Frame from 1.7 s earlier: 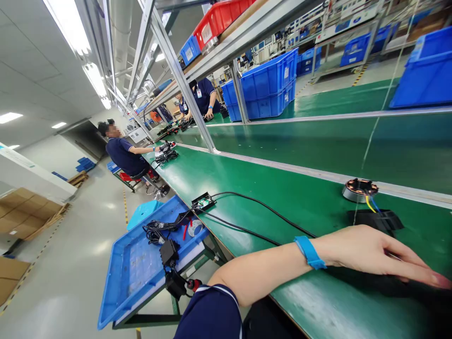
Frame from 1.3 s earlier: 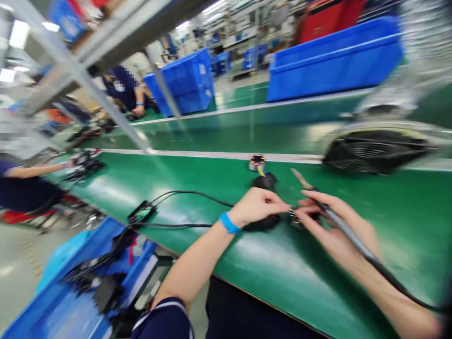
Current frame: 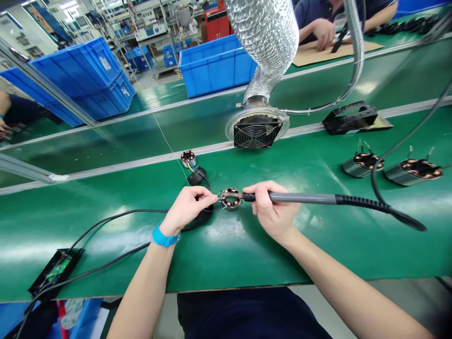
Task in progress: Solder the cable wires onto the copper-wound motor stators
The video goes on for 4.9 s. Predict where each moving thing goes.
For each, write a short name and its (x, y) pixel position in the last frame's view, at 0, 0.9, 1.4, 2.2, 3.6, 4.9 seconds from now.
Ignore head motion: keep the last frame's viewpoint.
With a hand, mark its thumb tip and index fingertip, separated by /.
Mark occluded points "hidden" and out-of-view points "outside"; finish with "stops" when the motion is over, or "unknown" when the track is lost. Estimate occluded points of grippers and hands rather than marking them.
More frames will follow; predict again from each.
soldering iron: (290, 198) (282, 201) (287, 199) (257, 202) (243, 215) (243, 210)
copper-wound motor stator: (231, 199) (231, 199) (231, 199) (230, 199) (226, 205) (220, 200)
left hand: (219, 196)/(212, 206) (219, 196)/(213, 206) (220, 196)/(213, 205) (219, 195)/(215, 204) (224, 205)/(220, 211) (219, 199)/(213, 206)
right hand: (255, 186)/(245, 192) (248, 189)/(239, 197) (253, 187)/(243, 193) (234, 188)/(227, 179) (228, 205)/(216, 194) (223, 206)/(219, 190)

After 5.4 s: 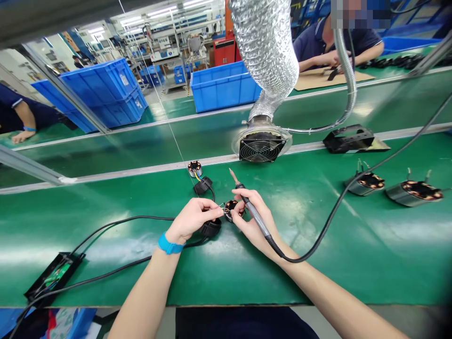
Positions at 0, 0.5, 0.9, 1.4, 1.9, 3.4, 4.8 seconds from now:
soldering iron: (254, 213) (262, 215) (298, 235) (292, 224) (296, 217) (266, 221) (269, 208)
copper-wound motor stator: (232, 210) (234, 211) (236, 211) (236, 211) (236, 211) (235, 211) (247, 205)
round black motor housing with wires: (210, 227) (211, 228) (209, 228) (208, 227) (209, 227) (211, 226) (222, 225)
left hand: (228, 211)/(221, 219) (229, 212)/(222, 220) (227, 212)/(222, 219) (228, 211)/(222, 219) (227, 211)/(222, 219) (228, 210)/(223, 218) (245, 193)/(233, 207)
right hand: (236, 209)/(233, 193) (243, 205)/(239, 193) (264, 215)/(252, 221) (259, 209)/(249, 216) (270, 201)/(256, 209) (242, 210)/(239, 199) (248, 218)/(247, 192)

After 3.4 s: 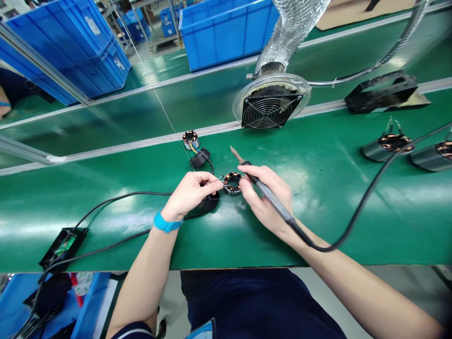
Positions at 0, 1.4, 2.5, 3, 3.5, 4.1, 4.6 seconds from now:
soldering iron: (268, 193) (270, 179) (274, 183) stops
copper-wound motor stator: (233, 184) (247, 177) (250, 179) stops
round black motor housing with wires: (207, 201) (219, 199) (218, 205) (218, 203) (222, 205) stops
left hand: (225, 184)/(220, 192) (245, 163)/(231, 180) (249, 182)/(230, 189) (247, 189)/(228, 188) (247, 190)/(230, 198) (250, 188)/(232, 195) (250, 188)/(227, 194)
right hand: (241, 183)/(238, 170) (248, 191)/(248, 163) (253, 189)/(252, 165) (253, 189)/(251, 166) stops

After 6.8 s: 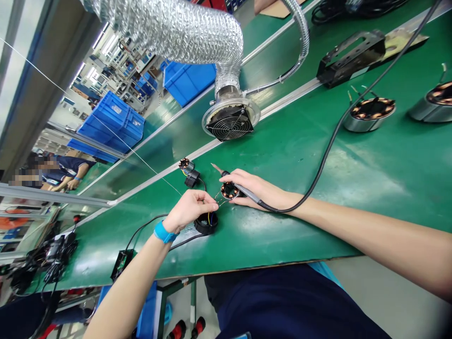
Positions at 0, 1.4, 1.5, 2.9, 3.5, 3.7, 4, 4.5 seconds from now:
soldering iron: (246, 191) (247, 192) (247, 192) (241, 200) (239, 202) (238, 204) (232, 214) (233, 203)
copper-wound motor stator: (230, 190) (230, 190) (230, 190) (225, 195) (224, 197) (224, 199) (224, 191) (217, 195)
round black motor housing with wires: (206, 222) (212, 221) (212, 220) (207, 227) (208, 228) (210, 228) (210, 227) (206, 208)
left hand: (224, 208)/(215, 209) (221, 208)/(219, 213) (222, 209)/(220, 207) (223, 214)/(216, 217) (221, 213)/(221, 217) (222, 213)/(220, 219) (221, 209)/(222, 213) (213, 187)/(213, 195)
right hand: (231, 200)/(220, 183) (231, 200)/(221, 182) (231, 201)/(221, 182) (226, 205)/(215, 190) (226, 205)/(213, 194) (225, 205)/(210, 196) (226, 207)/(204, 204) (227, 198)/(207, 187)

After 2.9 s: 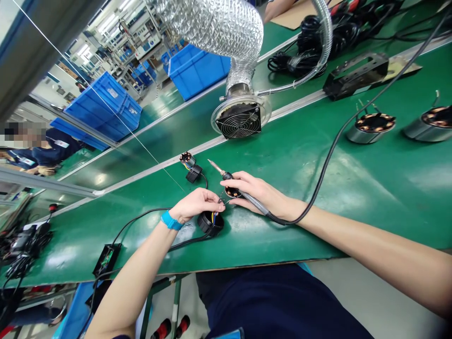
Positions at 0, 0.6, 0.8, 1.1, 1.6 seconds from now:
soldering iron: (249, 197) (246, 199) (245, 201) (240, 210) (240, 199)
round black motor housing with wires: (210, 222) (211, 223) (213, 224) (214, 222) (210, 203)
left hand: (228, 210)/(219, 213) (226, 208)/(224, 213) (228, 208)/(223, 215) (227, 205)/(226, 209) (220, 182)/(218, 190)
right hand: (231, 201)/(222, 185) (231, 201)/(220, 189) (230, 201)/(217, 190) (233, 203)/(212, 197) (232, 194)/(215, 181)

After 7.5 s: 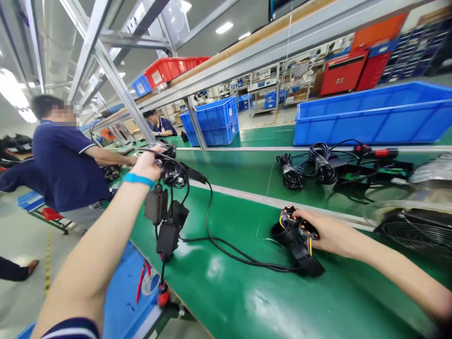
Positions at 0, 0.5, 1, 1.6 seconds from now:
copper-wound motor stator: (289, 217) (291, 214) (290, 211) (305, 181)
wired stator with small black cap: (308, 231) (309, 232) (303, 226) (307, 189)
round black motor housing with wires: (284, 234) (281, 229) (279, 224) (289, 194)
black cable bundle with adapters and red connectors: (168, 193) (190, 175) (203, 164) (201, 162)
black control box with green circuit board: (189, 173) (199, 164) (205, 158) (205, 158)
right hand: (308, 238)/(291, 218) (304, 232)/(292, 216) (297, 224)/(294, 213) (303, 189)/(307, 184)

